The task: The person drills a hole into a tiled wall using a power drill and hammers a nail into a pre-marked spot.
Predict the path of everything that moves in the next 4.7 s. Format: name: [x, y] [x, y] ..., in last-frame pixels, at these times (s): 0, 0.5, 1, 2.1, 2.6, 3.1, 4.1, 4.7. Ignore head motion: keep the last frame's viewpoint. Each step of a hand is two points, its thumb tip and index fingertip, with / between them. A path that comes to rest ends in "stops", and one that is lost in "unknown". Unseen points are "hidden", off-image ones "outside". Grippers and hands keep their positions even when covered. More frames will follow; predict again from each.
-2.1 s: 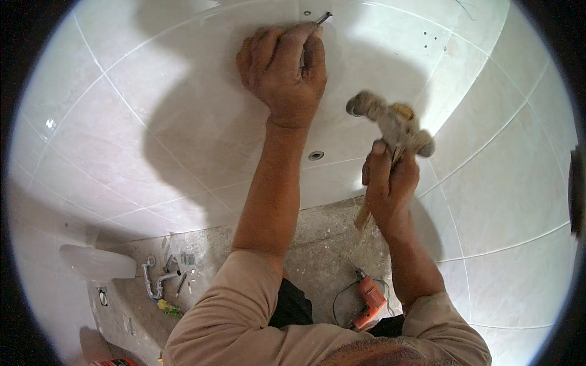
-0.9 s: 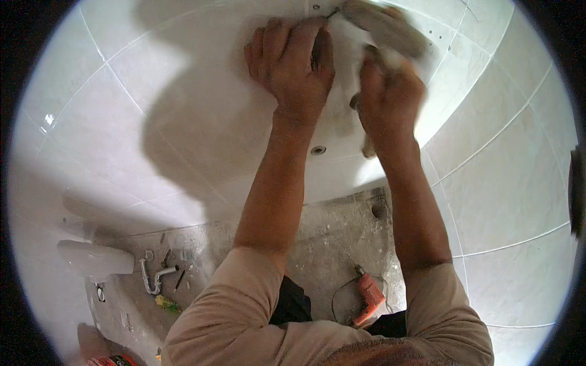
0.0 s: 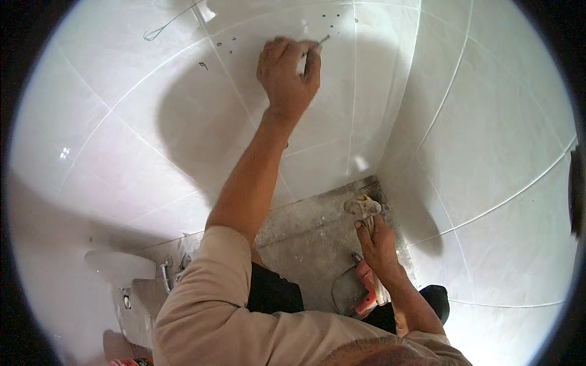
wooden-handled hammer: [368, 222] [369, 223] [365, 219] [378, 69] [361, 47] [360, 46] [408, 110] [384, 145]
metal nail: [321, 41] [319, 20] [325, 24] [322, 19] [321, 21] [323, 20] [328, 25] [334, 17]
left hand: [314, 48]/[311, 48] [314, 27]/[312, 27] [321, 32]/[320, 31] [315, 28]/[314, 26] [316, 29]/[313, 25] [316, 30]/[317, 26] [317, 30]/[318, 27] [328, 23]/[326, 21]
right hand: [360, 226]/[366, 226] [361, 227]/[367, 225] [359, 223]/[365, 223] [368, 67]/[364, 73] [346, 46]/[351, 50] [351, 44]/[355, 45] [394, 101]/[389, 111] [375, 141]/[373, 143]

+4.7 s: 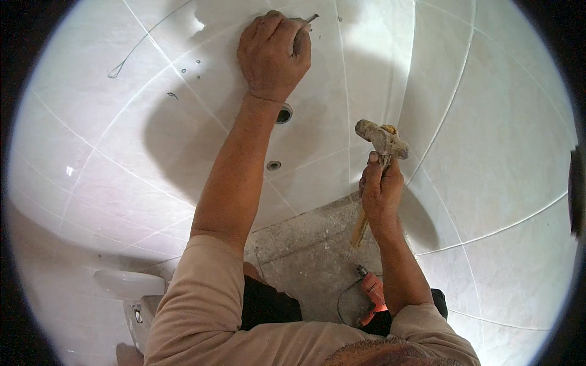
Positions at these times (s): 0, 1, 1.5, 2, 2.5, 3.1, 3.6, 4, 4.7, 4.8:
wooden-handled hammer: [382, 159] [369, 55] [375, 59] [398, 92] [380, 164] [371, 118] [357, 66] [348, 64] [371, 74] [345, 61]
metal nail: [311, 18] [312, 21] [311, 20] [312, 20] [308, 34] [309, 34] [309, 35] [306, 34] [307, 35] [301, 33]
left hand: [305, 27]/[301, 25] [302, 30]/[301, 27] [301, 30]/[298, 29] [303, 31]/[300, 27] [301, 44]/[298, 42] [302, 43]/[300, 41] [299, 46]/[300, 42] [299, 44]/[298, 39] [297, 43]/[293, 41] [297, 44]/[292, 43]
right hand: [372, 156]/[371, 157] [348, 47]/[354, 49] [345, 49]/[357, 50] [381, 84]/[380, 92] [370, 158]/[369, 163] [353, 113]/[355, 118] [337, 65]/[345, 68] [334, 62]/[338, 66] [337, 64]/[346, 66] [331, 63]/[344, 62]

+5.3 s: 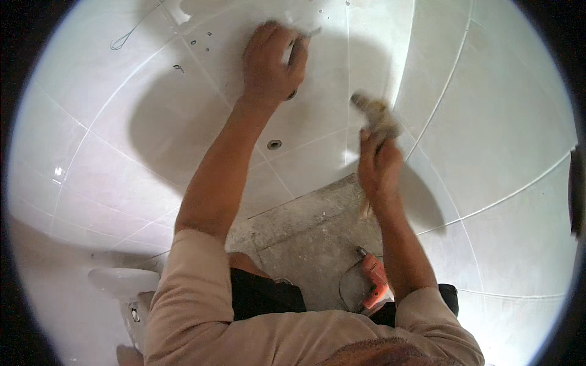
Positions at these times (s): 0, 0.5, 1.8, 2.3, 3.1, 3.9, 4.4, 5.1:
wooden-handled hammer: [379, 132] [301, 254] [289, 243] [289, 243] hidden hidden hidden hidden
orange power drill: [375, 275] [375, 275] [374, 254] [399, 198] [474, 242] [465, 155] [441, 84] [426, 49]
left hand: [303, 49]/[300, 46] [234, 244]/[236, 239] [260, 185]/[261, 190] [285, 189]/[288, 185] [413, 168]/[407, 165] [426, 132]/[413, 127] [400, 59]/[392, 74] [398, 21]/[395, 43]
right hand: [363, 132]/[369, 138] [307, 258]/[308, 251] [380, 281]/[385, 276] [409, 226]/[417, 208] [428, 268]/[423, 230] [412, 222]/[428, 196] [418, 179]/[430, 153] [417, 147]/[435, 123]

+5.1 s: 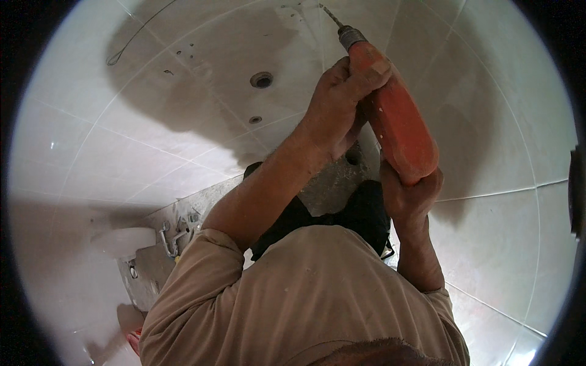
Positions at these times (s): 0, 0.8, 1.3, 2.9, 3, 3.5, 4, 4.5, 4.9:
left hand: [384, 65]/[383, 67] [379, 59]/[381, 62] [379, 59]/[382, 61] [376, 45]/[390, 61] [376, 45]/[390, 60] [377, 44]/[390, 57] [380, 46]/[392, 62] [378, 44]/[392, 59] [369, 49]/[392, 64]
right hand: [384, 157]/[404, 139] [382, 148]/[402, 134] [385, 150]/[403, 128] [386, 154]/[405, 138] [386, 154]/[405, 138] [392, 155]/[402, 130] [385, 156]/[403, 137] [381, 164]/[400, 145] [395, 154]/[404, 149]

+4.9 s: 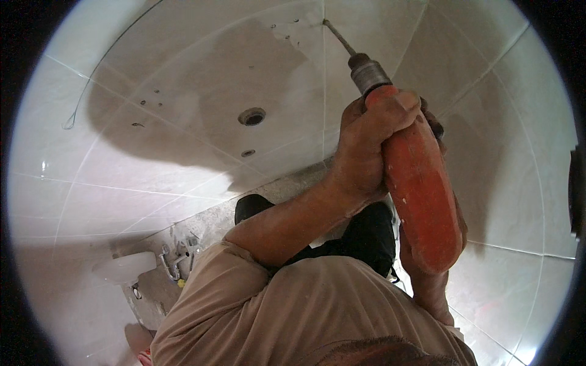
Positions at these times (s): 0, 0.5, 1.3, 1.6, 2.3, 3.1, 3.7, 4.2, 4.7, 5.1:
orange power drill: [413, 170] [414, 170] [422, 167] [426, 169] [425, 165] [426, 165] [430, 160] [422, 155] [422, 145] [420, 141]
left hand: [397, 98]/[420, 113] [422, 131]/[419, 129] [427, 131]/[423, 121] [425, 133]/[425, 119] [416, 125]/[426, 117] [421, 127]/[429, 122] [428, 128]/[432, 118] [403, 108]/[426, 112] [397, 103]/[428, 105] [412, 89]/[423, 95]
right hand: [409, 210]/[419, 204] [425, 201]/[429, 186] [437, 204]/[438, 182] [425, 208]/[444, 181] [414, 216]/[441, 179] [418, 213]/[443, 174] [427, 209]/[446, 181] [417, 205]/[440, 174] [415, 197]/[441, 155] [408, 184]/[417, 170]

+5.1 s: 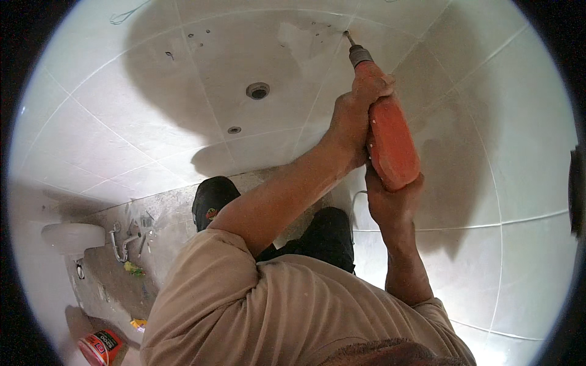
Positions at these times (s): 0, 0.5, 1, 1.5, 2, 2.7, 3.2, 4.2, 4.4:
orange power drill: [385, 124] [382, 140] [396, 141] [399, 131] [411, 124] [405, 122] [396, 121] [378, 111] [375, 112]
left hand: [385, 79]/[391, 92] [386, 98]/[387, 109] [401, 95]/[400, 107] [404, 96]/[388, 97] [428, 94]/[419, 98] [423, 96]/[411, 96] [414, 99]/[405, 101] [373, 77]/[378, 80] [252, 130]/[253, 119]
right hand: [372, 161]/[380, 150] [368, 176]/[379, 167] [384, 177]/[397, 166] [385, 168]/[398, 159] [396, 164]/[406, 157] [389, 180]/[400, 162] [374, 176]/[391, 152] [372, 153]/[380, 142] [383, 157]/[394, 143]

